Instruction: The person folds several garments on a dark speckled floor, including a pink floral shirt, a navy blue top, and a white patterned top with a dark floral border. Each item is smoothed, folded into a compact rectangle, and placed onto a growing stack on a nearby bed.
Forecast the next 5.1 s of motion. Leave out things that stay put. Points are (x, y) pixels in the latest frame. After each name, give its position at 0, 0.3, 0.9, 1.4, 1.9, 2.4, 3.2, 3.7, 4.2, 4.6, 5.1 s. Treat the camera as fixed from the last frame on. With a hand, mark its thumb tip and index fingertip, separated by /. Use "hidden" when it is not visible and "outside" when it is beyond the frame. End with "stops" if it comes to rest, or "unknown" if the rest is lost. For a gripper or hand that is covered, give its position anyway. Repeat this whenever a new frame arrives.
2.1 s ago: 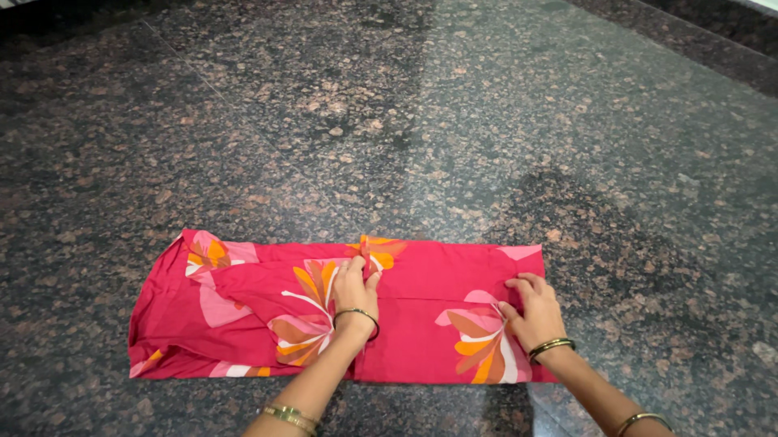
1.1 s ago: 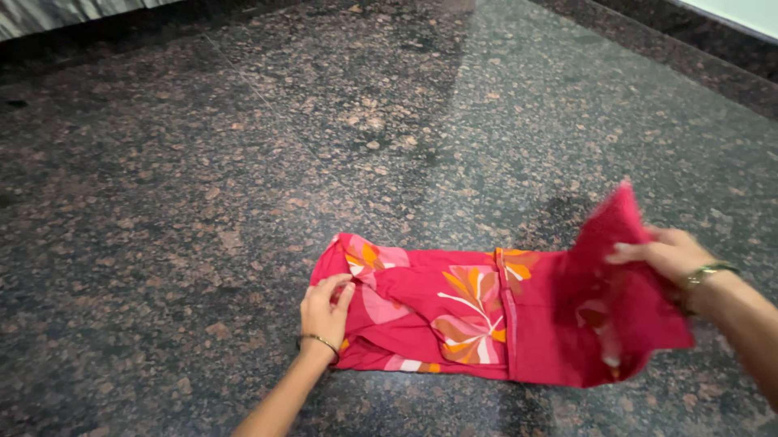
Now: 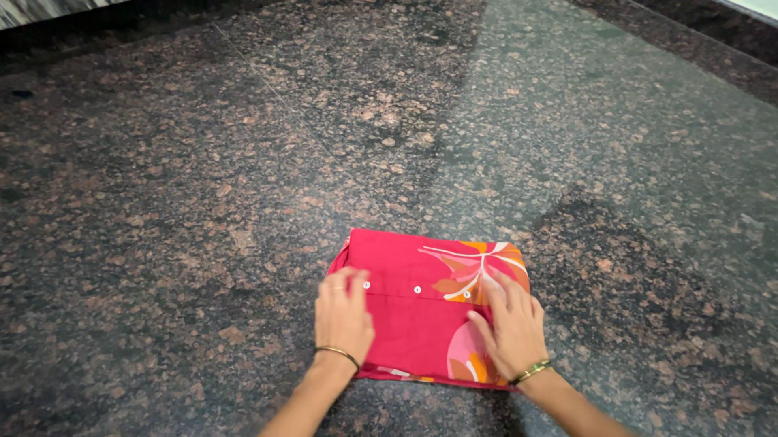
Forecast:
pink floral shirt: (428, 310) (427, 310) (456, 244) (437, 292) (460, 324) outside hidden hidden hidden hidden hidden
left hand: (362, 315)/(363, 273) (420, 330)/(414, 283) (373, 230)/(426, 232) (386, 278)/(398, 286) (440, 359)/(450, 347) outside outside unknown
right hand: (473, 315)/(486, 279) (471, 313)/(477, 280) (485, 265)/(466, 235) (452, 384)/(433, 337) (516, 377)/(511, 361) outside unknown

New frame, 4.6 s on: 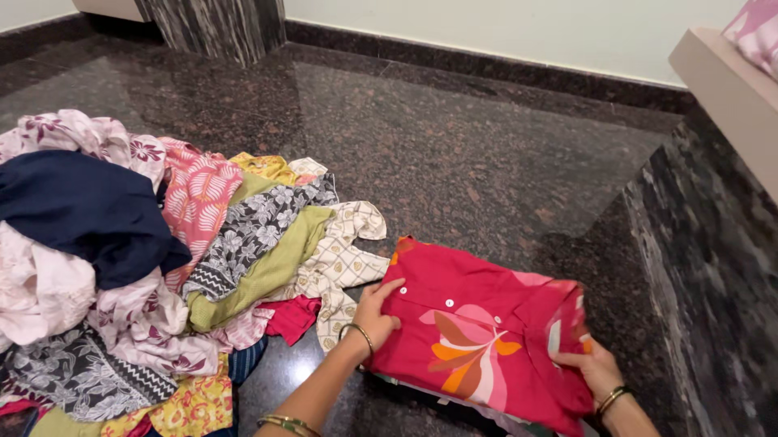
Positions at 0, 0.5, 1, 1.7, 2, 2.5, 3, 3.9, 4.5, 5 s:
pink floral shirt: (480, 334) (473, 323) (431, 282) hidden hidden hidden hidden hidden hidden hidden
navy blue top: (79, 209) (79, 209) (79, 209) (79, 209) (61, 197) outside outside outside hidden hidden
pale pink garment with maroon leaf print: (83, 135) (83, 135) (83, 135) (83, 135) (83, 135) (37, 284) (173, 216) (208, 235) (208, 235) hidden
left hand: (400, 322)/(405, 276) (447, 315)/(438, 277) (390, 322)/(392, 292) outside outside outside outside unknown
right hand: (555, 352)/(558, 331) (450, 315)/(465, 279) (437, 277)/(453, 252) (136, 288)/(134, 258) (54, 233)/(67, 226) outside (208, 140)/(202, 154) outside unknown

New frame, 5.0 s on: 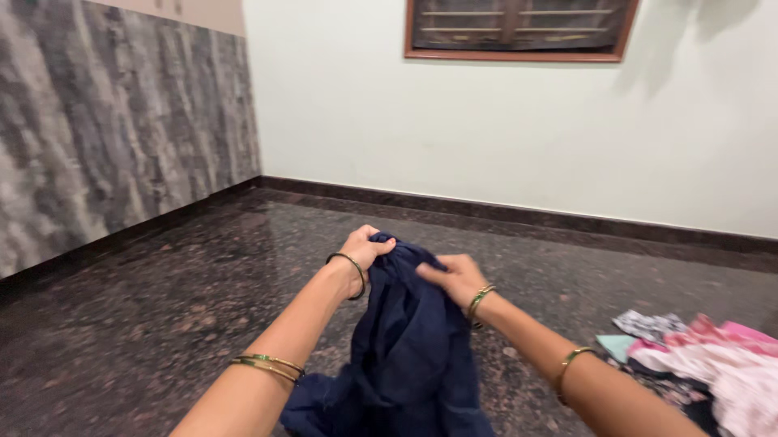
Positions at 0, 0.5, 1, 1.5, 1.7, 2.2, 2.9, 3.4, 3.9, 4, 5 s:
navy blue top: (411, 346) (390, 348) (365, 356) (395, 333) (415, 333) (439, 321) (449, 338) (448, 357) (437, 392) (439, 393) (454, 433)
left hand: (396, 241)/(386, 240) (358, 290)/(354, 263) (360, 357)/(336, 339) (321, 265)/(315, 264) (354, 259)/(335, 248) (343, 256)/(348, 238) (384, 271)/(380, 265) (353, 243)/(355, 247) (405, 316)/(404, 313) (446, 341)/(447, 329) (471, 365)/(471, 360)
right hand: (418, 269)/(414, 272) (410, 221)/(410, 229) (350, 202)/(347, 213) (459, 217)/(460, 228) (480, 238)/(480, 247) (542, 269)/(541, 256) (561, 292)/(559, 278) (551, 307)/(553, 294) (544, 354)/(538, 344) (530, 349)/(524, 343) outside

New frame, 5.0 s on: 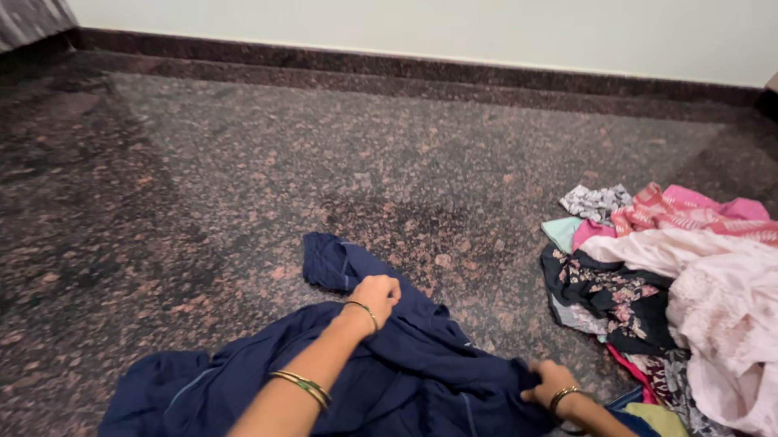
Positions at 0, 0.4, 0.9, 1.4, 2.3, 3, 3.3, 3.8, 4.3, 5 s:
navy blue top: (377, 376) (376, 378) (415, 301) (461, 135) (356, 203) (350, 197) (318, 193) (344, 218) (323, 162) (360, 307)
left hand: (394, 303)/(393, 296) (407, 311)/(410, 307) (357, 217)/(347, 187) outside unknown
right hand: (523, 395)/(531, 370) (523, 399)/(533, 378) (564, 292)/(557, 270) outside (408, 165)/(414, 147) (560, 160)/(562, 150) (588, 171)/(568, 144) (509, 170)/(496, 170) (540, 227)/(536, 206) (483, 387)/(474, 356)

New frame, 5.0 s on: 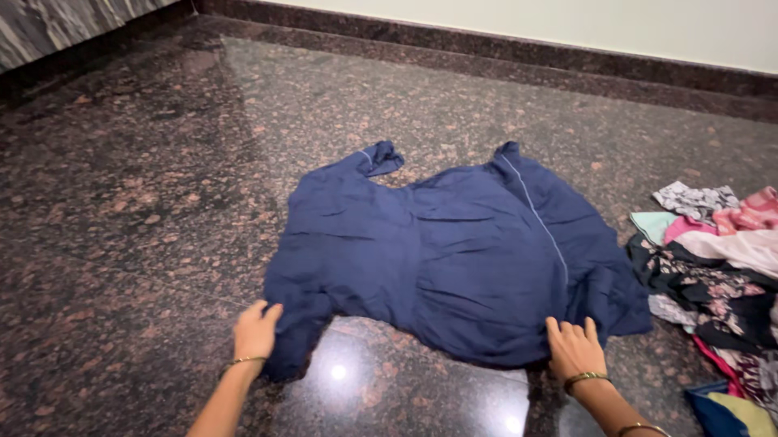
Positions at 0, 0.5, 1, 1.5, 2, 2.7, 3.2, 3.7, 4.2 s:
navy blue top: (444, 261) (403, 292) (412, 298) (410, 295) (415, 315) (391, 321) (391, 310) (388, 301) (393, 352)
left hand: (279, 305)/(264, 297) (252, 337)/(246, 314) (334, 375)/(306, 328) (336, 381)/(306, 331) (338, 404)/(305, 342) (284, 357)/(254, 340) (334, 265)/(345, 248) (270, 239)/(268, 234) (258, 330)/(263, 304)
right hand: (557, 347)/(551, 319) (547, 368)/(540, 335) (680, 429)/(712, 436) (629, 337)/(613, 328) (612, 374)/(624, 358) (455, 285)/(455, 271) (426, 239)/(393, 220) (512, 182)/(515, 188) (591, 359)/(574, 327)

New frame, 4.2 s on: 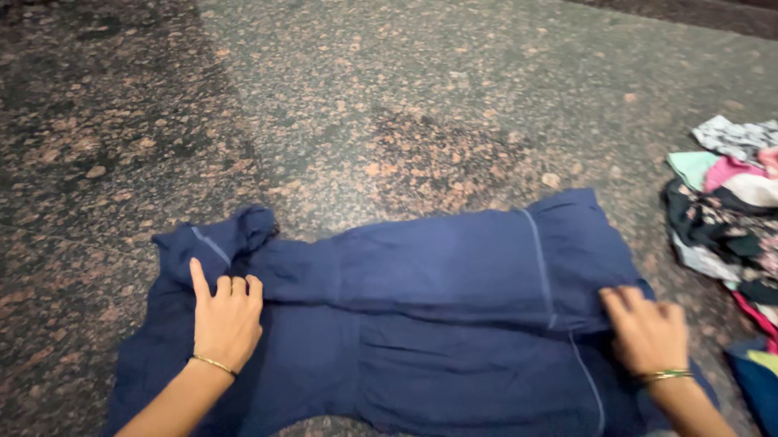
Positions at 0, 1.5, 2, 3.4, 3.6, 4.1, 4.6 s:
navy blue top: (401, 322) (354, 318) (353, 307) (358, 315) (361, 318) (377, 320) (394, 322)
left hand: (243, 310)/(247, 278) (118, 278)/(169, 262) (134, 292)/(126, 275) (129, 379)/(146, 342) (157, 370)/(138, 348) (233, 315)/(271, 267) (300, 280)/(301, 250)
right hand: (623, 326)/(606, 291) (349, 271)/(341, 244) (376, 241)/(355, 224) (367, 251)/(355, 246) (366, 259)/(351, 246) (420, 276)/(399, 255) (511, 253)/(506, 243)

